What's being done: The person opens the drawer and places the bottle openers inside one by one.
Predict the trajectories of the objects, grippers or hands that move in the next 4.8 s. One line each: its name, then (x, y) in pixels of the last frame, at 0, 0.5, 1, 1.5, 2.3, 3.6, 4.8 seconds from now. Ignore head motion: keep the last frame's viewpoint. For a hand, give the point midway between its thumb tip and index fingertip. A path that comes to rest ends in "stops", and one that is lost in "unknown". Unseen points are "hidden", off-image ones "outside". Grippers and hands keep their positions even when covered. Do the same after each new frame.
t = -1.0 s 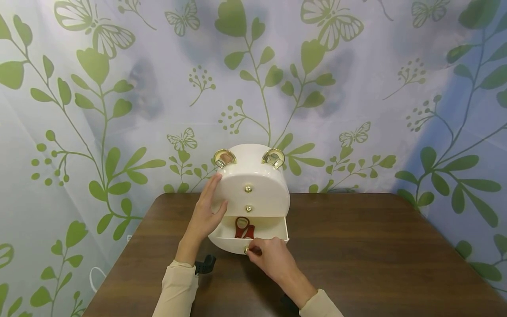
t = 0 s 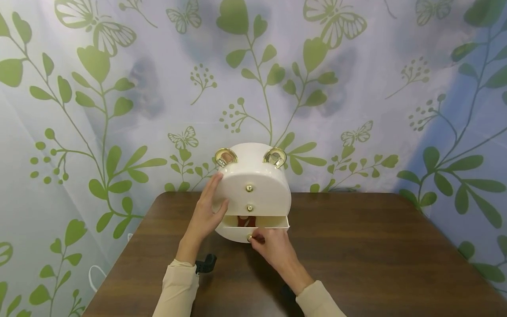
right hand: (255, 240) (255, 236) (255, 234) (254, 232) (256, 230) (281, 211) (284, 209)

